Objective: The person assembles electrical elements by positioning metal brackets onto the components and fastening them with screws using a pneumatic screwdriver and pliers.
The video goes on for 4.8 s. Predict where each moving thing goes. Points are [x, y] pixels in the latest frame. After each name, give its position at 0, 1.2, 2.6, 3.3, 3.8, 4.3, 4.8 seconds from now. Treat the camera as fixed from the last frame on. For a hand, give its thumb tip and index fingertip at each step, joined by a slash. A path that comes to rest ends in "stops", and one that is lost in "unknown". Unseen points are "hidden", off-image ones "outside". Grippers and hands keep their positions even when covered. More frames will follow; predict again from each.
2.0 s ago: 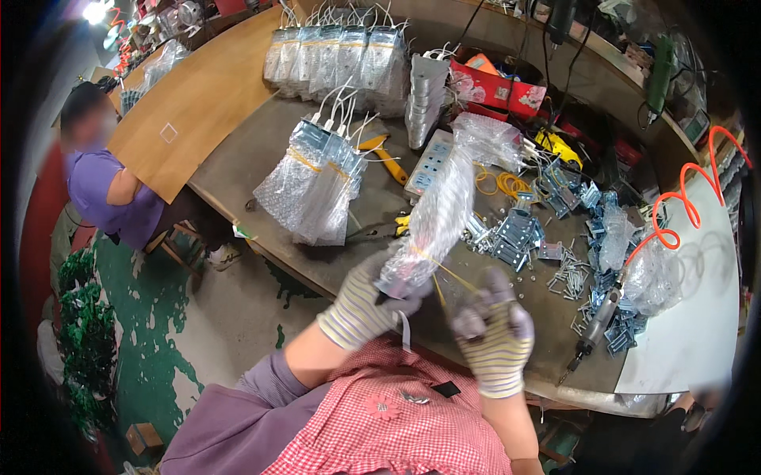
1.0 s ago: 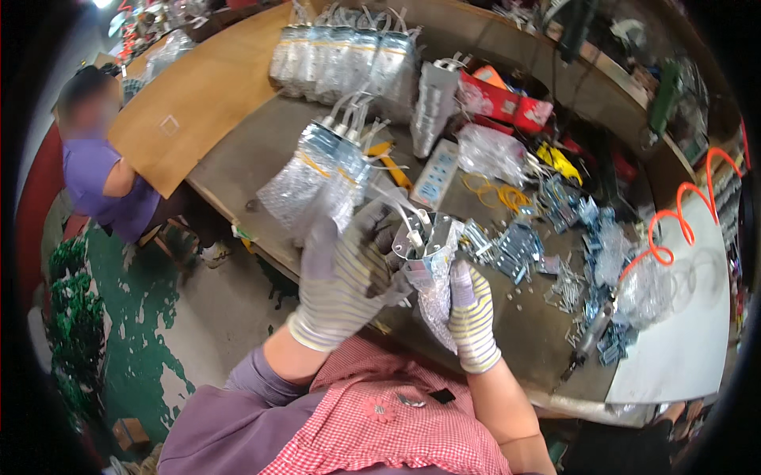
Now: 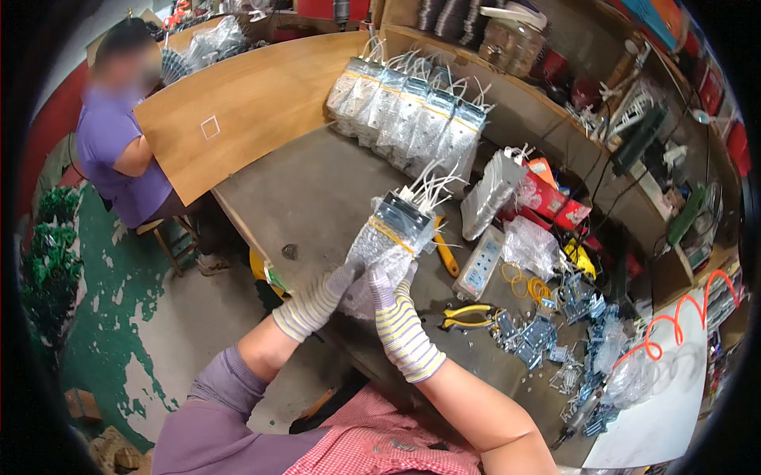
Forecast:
stack of banded wrapped elements: [388, 247] [304, 103] [325, 118] stops
left hand: [351, 263]/[372, 266] [309, 135]/[279, 113] [287, 138]/[264, 115] [536, 259]/[552, 236] [543, 245]/[559, 224] [526, 226]/[528, 229] [503, 224]/[501, 219]
right hand: [372, 272]/[411, 263] [297, 104]/[348, 96] [440, 341]/[437, 308] [477, 375]/[483, 363] [448, 389]/[448, 372] [449, 393]/[452, 383] [461, 397]/[467, 386]

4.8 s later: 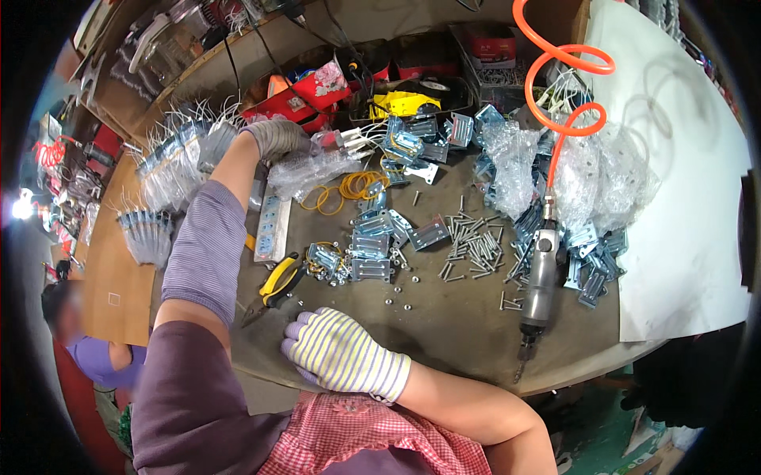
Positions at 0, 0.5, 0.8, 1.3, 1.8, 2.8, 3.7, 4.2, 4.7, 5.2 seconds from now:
bunch of bubble-wrapped elements: [312, 169] [331, 183] [313, 189] [225, 315] [232, 301] [231, 312] stops
bubble-wrapped heating element: hidden hidden hidden hidden hidden [317, 367] [352, 381] stops
metal bracket: [429, 234] [429, 234] [429, 234] [429, 234] [433, 236] [360, 329] stops
small steel screws: hidden hidden hidden hidden hidden hidden hidden hidden [427, 261] [367, 351]
left hand: [301, 156]/[305, 150] [341, 192]/[327, 163] [337, 186]/[317, 162] [213, 291]/[229, 286] [238, 297]/[215, 275] [327, 366]/[329, 342] [323, 343]/[375, 348] [322, 339]/[372, 345] [325, 342]/[372, 342] [336, 347]/[367, 342]
right hand: [298, 368]/[294, 355] [307, 346]/[292, 335] [310, 338]/[295, 331] [309, 350]/[297, 342] [447, 238]/[443, 228] [370, 347]/[369, 325] [458, 289]/[454, 268] [468, 269]/[451, 257] [442, 272]/[425, 256] [374, 354]/[378, 318]

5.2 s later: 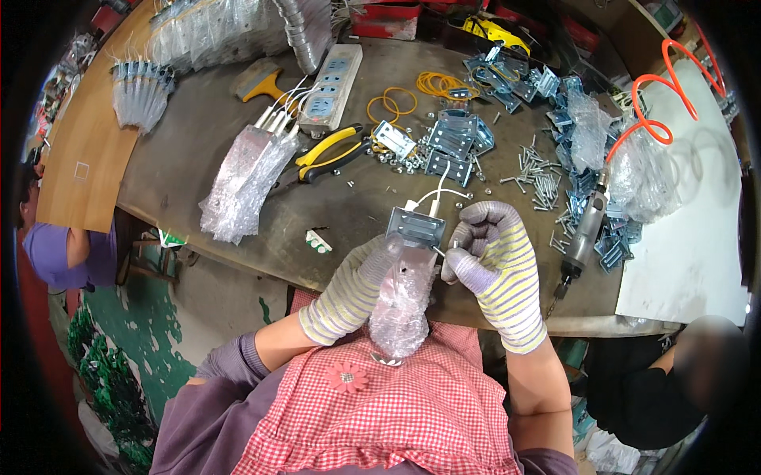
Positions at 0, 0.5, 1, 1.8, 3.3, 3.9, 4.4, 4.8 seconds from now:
bubble-wrapped heating element: [404, 287] [413, 291] [452, 311] [463, 264] [490, 285] [439, 296] [417, 303] [404, 303]
metal bracket: [416, 227] [412, 226] [476, 244] [486, 202] [510, 205] [448, 212] [441, 219] [435, 223]
metal bracket: [395, 139] [395, 139] [395, 139] hidden [482, 238] [424, 249] [426, 227] [421, 232]
left hand: [396, 243]/[421, 245] [409, 249]/[426, 236] [466, 294]/[487, 255] [397, 193]/[401, 177] [402, 276]/[392, 237] [405, 241]/[411, 215] [410, 224]/[413, 202] [406, 278]/[431, 248]
right hand: [452, 256]/[466, 217] [433, 248]/[430, 211] [461, 289]/[471, 253] [477, 269]/[502, 210] [516, 275]/[496, 224] [460, 287]/[442, 231] [427, 302]/[421, 236] [400, 304]/[440, 232]

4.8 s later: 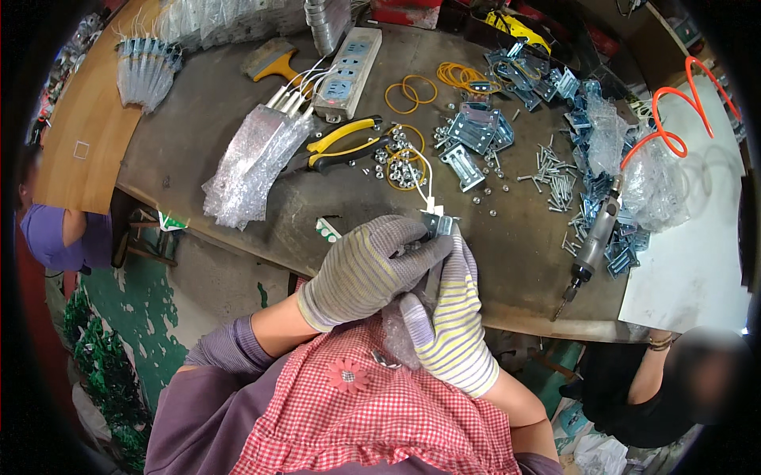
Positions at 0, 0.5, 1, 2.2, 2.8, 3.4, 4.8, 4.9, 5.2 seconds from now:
pneumatic screwdriver: [597, 237] [600, 229] [548, 262] [535, 261] [534, 259] [535, 259] [544, 262] stops
metal bracket: [435, 226] hidden hidden hidden [409, 223] [409, 221] stops
left hand: [419, 272]/[447, 243] [414, 263]/[437, 238] [406, 253]/[432, 234] [417, 244]/[426, 217] [361, 186]/[363, 179] [398, 253]/[396, 241] [375, 206]/[363, 202] [354, 185]/[347, 182] [330, 171]/[338, 161]
right hand: [413, 299]/[456, 227] [581, 247]/[622, 232] [582, 256]/[566, 227] [563, 256]/[551, 222] [564, 255]/[554, 221] [563, 253]/[550, 218] [569, 258]/[560, 213] [571, 260]/[563, 215] [566, 254]/[558, 215]

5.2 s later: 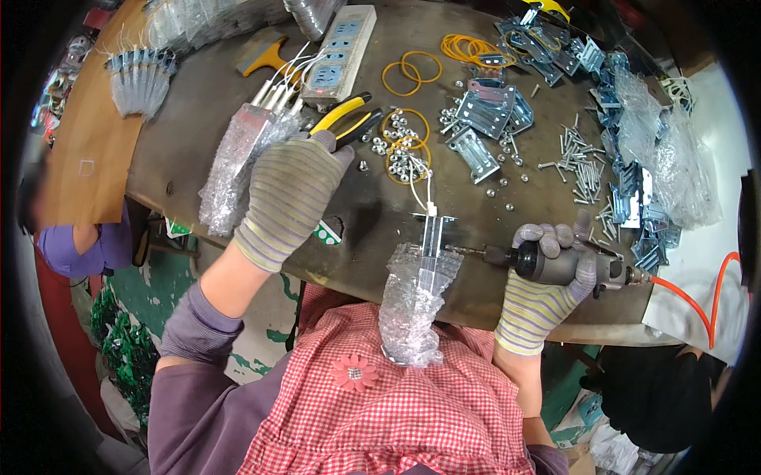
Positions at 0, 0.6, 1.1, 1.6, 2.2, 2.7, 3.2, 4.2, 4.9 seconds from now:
bubble-wrapped heating element: [417, 293] [415, 296] [416, 297] [419, 298] [415, 297] [407, 295] [406, 295] [464, 315] [341, 224]
pneumatic screwdriver: [567, 266] [557, 260] [552, 257] [556, 256] [554, 253] [551, 245] [554, 250] [631, 246] [631, 246]
metal bracket: [447, 222] [444, 221] [438, 217] [446, 218] [441, 218] [424, 221] [423, 224] hidden hidden
metal bracket: [420, 218] [414, 218] [412, 218] [421, 217] [414, 218] [399, 221] [399, 224] hidden [323, 291]
left hand: [329, 166]/[337, 154] [394, 259]/[394, 231] [397, 266]/[392, 246] [403, 264]/[398, 242] [404, 264]/[397, 244] [423, 275]/[395, 256] [394, 282]/[387, 251] [441, 285]/[459, 262] [322, 251]/[372, 196]
right hand: [592, 260]/[586, 213] [584, 251]/[575, 202] [579, 246]/[566, 198] [585, 244]/[570, 199] [578, 238]/[564, 196] [570, 230]/[556, 188] [567, 234]/[558, 191] [569, 184]/[579, 142] [411, 223]/[421, 201]

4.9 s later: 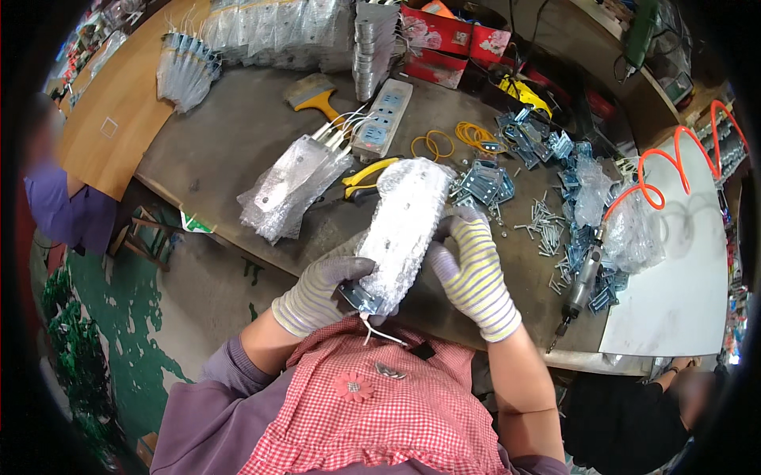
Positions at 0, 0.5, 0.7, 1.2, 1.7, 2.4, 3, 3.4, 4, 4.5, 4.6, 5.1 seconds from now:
bubble-wrapped heating element: [400, 237] [370, 181] [416, 260] [410, 247] [235, 138] [238, 177] stops
bubble-wrapped heating element: hidden hidden hidden hidden hidden [352, 218] [408, 276] [417, 278] [417, 325] [432, 319] [432, 319] [428, 312]
metal bracket: [357, 296] [343, 267] [370, 252] [409, 218] [238, 117] [250, 146] stops
metal bracket: hidden hidden hidden hidden hidden hidden hidden hidden [503, 250] [459, 270] [453, 269] [444, 268]
yellow rubber band: hidden [397, 234] [390, 260] [427, 227] [237, 136] [247, 156] stops
left hand: [368, 261]/[399, 231] [334, 231]/[395, 227] [383, 259]/[380, 243] [243, 164]/[362, 156] [253, 129]/[241, 112] [370, 234]/[337, 182] [420, 283]/[426, 248] [420, 239]/[439, 247] [407, 306]/[448, 290] [438, 302]/[455, 299] [441, 304]/[453, 299] [432, 265]/[453, 294]
right hand: [429, 253]/[436, 239] [493, 279]/[448, 243] [541, 290]/[474, 224] [447, 242]/[427, 245] [406, 269]/[407, 262] [401, 269]/[404, 241] [479, 236]/[478, 214] [535, 169]/[532, 160] [518, 255]/[504, 246] [477, 268]/[486, 256] [465, 268]/[474, 253] [535, 233]/[540, 217]

